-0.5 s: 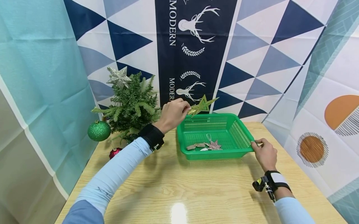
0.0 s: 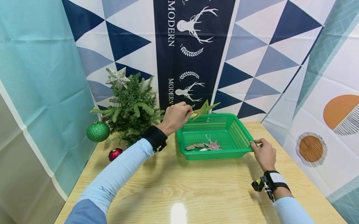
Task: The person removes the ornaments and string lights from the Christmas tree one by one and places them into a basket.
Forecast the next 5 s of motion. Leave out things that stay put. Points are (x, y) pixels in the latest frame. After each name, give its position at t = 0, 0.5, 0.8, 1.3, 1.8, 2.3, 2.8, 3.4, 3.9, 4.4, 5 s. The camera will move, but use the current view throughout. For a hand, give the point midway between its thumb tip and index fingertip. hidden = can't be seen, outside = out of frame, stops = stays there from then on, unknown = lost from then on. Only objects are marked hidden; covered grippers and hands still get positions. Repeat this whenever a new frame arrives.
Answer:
gold star ornament: (204, 110) (207, 115) (208, 118) (206, 122) (205, 123) (204, 127) (203, 130) (202, 132) (202, 136) (202, 140) (201, 144)
left hand: (198, 112) (200, 117) (201, 119) (200, 123) (199, 123) (199, 126) (200, 128) (199, 130) (198, 134) (199, 135) (201, 135)

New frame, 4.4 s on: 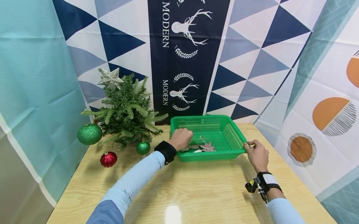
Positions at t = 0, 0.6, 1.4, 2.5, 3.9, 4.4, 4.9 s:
silver glitter star: (111, 78) (111, 78) (111, 78) (111, 78) (111, 79) (106, 64) (113, 53)
left hand: (193, 136) (196, 136) (201, 125) (107, 83) (107, 81) (102, 68) (110, 60)

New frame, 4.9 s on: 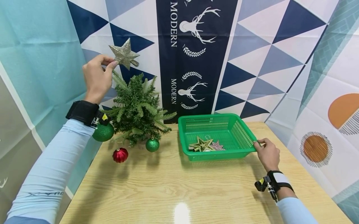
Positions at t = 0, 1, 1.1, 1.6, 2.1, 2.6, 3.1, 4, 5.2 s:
silver glitter star: (124, 54) (161, 70) (163, 72) (172, 79) (182, 86) (193, 93) (195, 101) (198, 108) (198, 116)
left hand: (121, 61) (157, 74) (159, 75) (168, 81) (178, 87) (189, 94) (193, 102) (197, 109) (197, 117)

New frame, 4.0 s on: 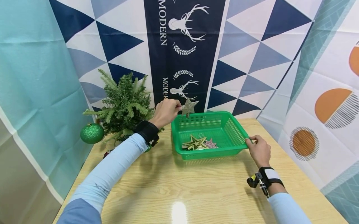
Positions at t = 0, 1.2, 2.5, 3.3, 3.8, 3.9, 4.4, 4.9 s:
silver glitter star: (189, 106) (189, 115) (187, 123) (191, 130) (197, 140) (192, 139) stops
left hand: (188, 107) (188, 115) (189, 122) (195, 129) (202, 136) (200, 133) (109, 100) (92, 116)

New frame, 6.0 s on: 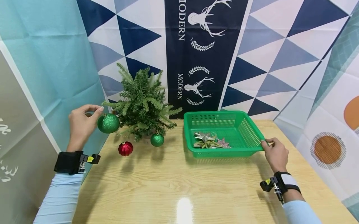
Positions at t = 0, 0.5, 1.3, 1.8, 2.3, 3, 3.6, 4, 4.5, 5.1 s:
large green glitter ball: (108, 123) (104, 121) (104, 120) (121, 119) (141, 119) (167, 120) (185, 127) (191, 131) (197, 132) (201, 133)
left hand: (108, 108) (100, 100) (101, 96) (120, 95) (141, 95) (169, 99) (192, 106) (199, 110) (205, 113) (210, 115)

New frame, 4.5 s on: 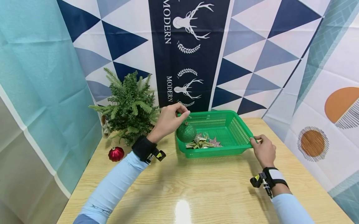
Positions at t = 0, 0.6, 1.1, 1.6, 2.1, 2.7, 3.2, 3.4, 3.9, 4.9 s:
large green glitter ball: (186, 132) (191, 133) (195, 134) (200, 137) (204, 137) (210, 139) (214, 141) stops
left hand: (194, 113) (199, 114) (204, 116) (210, 120) (214, 122) (221, 124) (225, 127) (227, 127) (229, 131) (180, 124)

